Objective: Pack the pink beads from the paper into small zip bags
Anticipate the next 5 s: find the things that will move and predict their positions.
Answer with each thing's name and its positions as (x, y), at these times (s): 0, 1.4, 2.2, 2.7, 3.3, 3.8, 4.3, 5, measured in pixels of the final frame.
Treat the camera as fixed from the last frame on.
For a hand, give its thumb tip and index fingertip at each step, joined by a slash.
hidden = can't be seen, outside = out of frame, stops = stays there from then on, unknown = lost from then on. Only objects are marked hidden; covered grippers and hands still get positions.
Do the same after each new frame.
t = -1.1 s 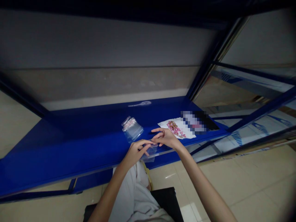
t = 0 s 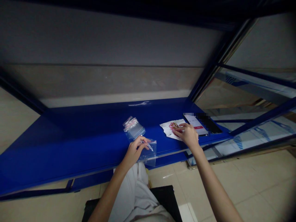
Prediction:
small clear zip bag: (148, 152) (133, 153) (99, 163) (115, 161) (124, 161) (132, 156) (138, 157) (138, 164)
stack of clear zip bags: (134, 128) (134, 128) (108, 143) (104, 148) stops
white paper with beads: (175, 129) (161, 138) (155, 140) (156, 140) (156, 138) stops
left hand: (146, 142)/(146, 143) (124, 149)/(121, 152) (92, 162)/(89, 164) (107, 159)/(103, 161) (119, 154)/(124, 157) (125, 147)/(126, 150) (132, 145)/(134, 148) (133, 153)/(135, 158)
right hand: (174, 130)/(175, 130) (146, 136)/(145, 136) (108, 144)/(118, 129) (143, 144)/(146, 136) (166, 139)/(167, 138) (165, 139)/(166, 140) (166, 139)/(167, 139) (142, 148)/(140, 147)

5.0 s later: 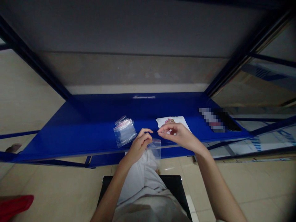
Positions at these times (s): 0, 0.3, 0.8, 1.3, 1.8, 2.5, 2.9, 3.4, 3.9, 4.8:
small clear zip bag: (154, 149) (154, 147) (154, 147) (159, 142) (157, 144) (156, 143) (151, 139) (152, 140) (154, 140) (159, 143)
left hand: (151, 139)/(152, 144) (152, 138)/(152, 144) (151, 134)/(153, 139) (154, 136)/(153, 137) (152, 138)/(155, 140) (154, 131)/(161, 130) (146, 126)/(153, 127) (147, 127)/(153, 133) (149, 127)/(155, 133) (155, 129)/(161, 134)
right hand: (161, 134)/(158, 134) (157, 142)/(153, 141) (158, 136)/(157, 143) (161, 139)/(158, 131) (161, 144)/(157, 142) (158, 145)/(153, 141) (178, 128)/(176, 124) (184, 137)/(183, 137) (183, 136)/(182, 137) (164, 134)/(162, 133)

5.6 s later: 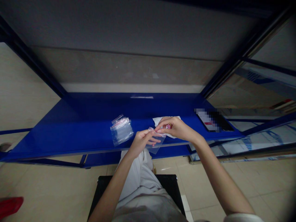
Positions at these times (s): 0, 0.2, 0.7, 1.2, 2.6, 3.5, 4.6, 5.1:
small clear zip bag: (155, 141) (154, 139) (147, 126) (146, 126) (148, 118) (150, 123) (150, 130) (149, 130)
left hand: (155, 130)/(159, 134) (154, 128)/(159, 133) (151, 116)/(154, 119) (150, 114)/(155, 118) (146, 117)/(151, 119) (147, 121)/(153, 122) (151, 125)/(154, 128) (149, 124)/(153, 126)
right hand: (158, 132)/(155, 131) (157, 131)/(155, 131) (153, 117)/(151, 117) (149, 117)/(148, 116) (166, 119)/(164, 117) (174, 125)/(174, 125) (152, 123)/(150, 128) (148, 128)/(150, 135)

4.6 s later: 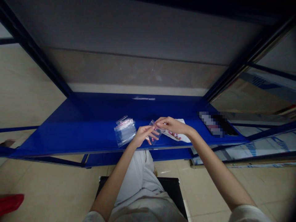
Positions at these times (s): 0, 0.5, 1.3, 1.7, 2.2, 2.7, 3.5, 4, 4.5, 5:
left hand: (155, 127)/(158, 130) (153, 126)/(157, 128) (151, 123)/(156, 124) (153, 122)/(157, 123) (158, 127)/(159, 128) (157, 129)/(156, 129) (158, 129)/(157, 128) (160, 132)/(159, 130) stops
right hand: (157, 125)/(155, 130) (154, 129)/(154, 137) (181, 139)/(178, 137) (180, 131)/(179, 131) (161, 126)/(159, 124) (161, 126)/(160, 124) (160, 123)/(157, 122) (159, 127)/(156, 126) (160, 126)/(157, 124) (161, 128)/(158, 127)

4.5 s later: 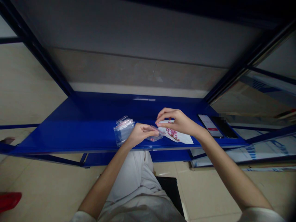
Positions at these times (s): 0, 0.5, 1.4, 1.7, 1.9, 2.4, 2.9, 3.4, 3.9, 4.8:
small clear zip bag: (154, 134) (156, 132) (156, 136) (153, 132) (153, 130) (156, 131) (156, 131) (158, 134) (161, 137) (162, 144)
left hand: (160, 134)/(159, 133) (160, 134)/(159, 132) (161, 128)/(162, 126) (155, 124)/(156, 125) (153, 123)/(154, 122) (157, 125)/(157, 123) (158, 126)/(158, 124) (163, 131)/(162, 131) (165, 138)/(163, 135) (168, 141)/(165, 140)
right hand: (159, 126)/(156, 125) (160, 129)/(157, 127) (162, 124)/(160, 135) (178, 125)/(177, 125) (183, 138)/(180, 138) (180, 141)/(177, 139) (179, 141)/(178, 139) (182, 130)/(180, 128) (166, 134)/(162, 131) (165, 137)/(161, 135)

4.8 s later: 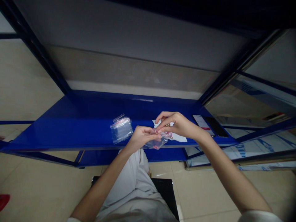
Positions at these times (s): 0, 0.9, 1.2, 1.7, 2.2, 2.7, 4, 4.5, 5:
small clear zip bag: (156, 139) (154, 136) (155, 135) (155, 131) (155, 130) (154, 126) (155, 126) (156, 124) (151, 120)
left hand: (162, 137)/(160, 137) (159, 128)/(160, 127) (158, 126)/(161, 126) (153, 119)/(159, 122) (152, 121)/(156, 120) (153, 118)/(156, 118) (158, 127)/(157, 120) (166, 136)/(160, 124) (150, 117)/(154, 119)
right hand: (159, 132)/(156, 131) (161, 129)/(157, 131) (161, 125)/(159, 129) (159, 124)/(157, 127) (156, 119)/(154, 119) (159, 119)/(156, 116) (157, 114)/(154, 110) (159, 114)/(156, 111) (157, 116)/(155, 112)

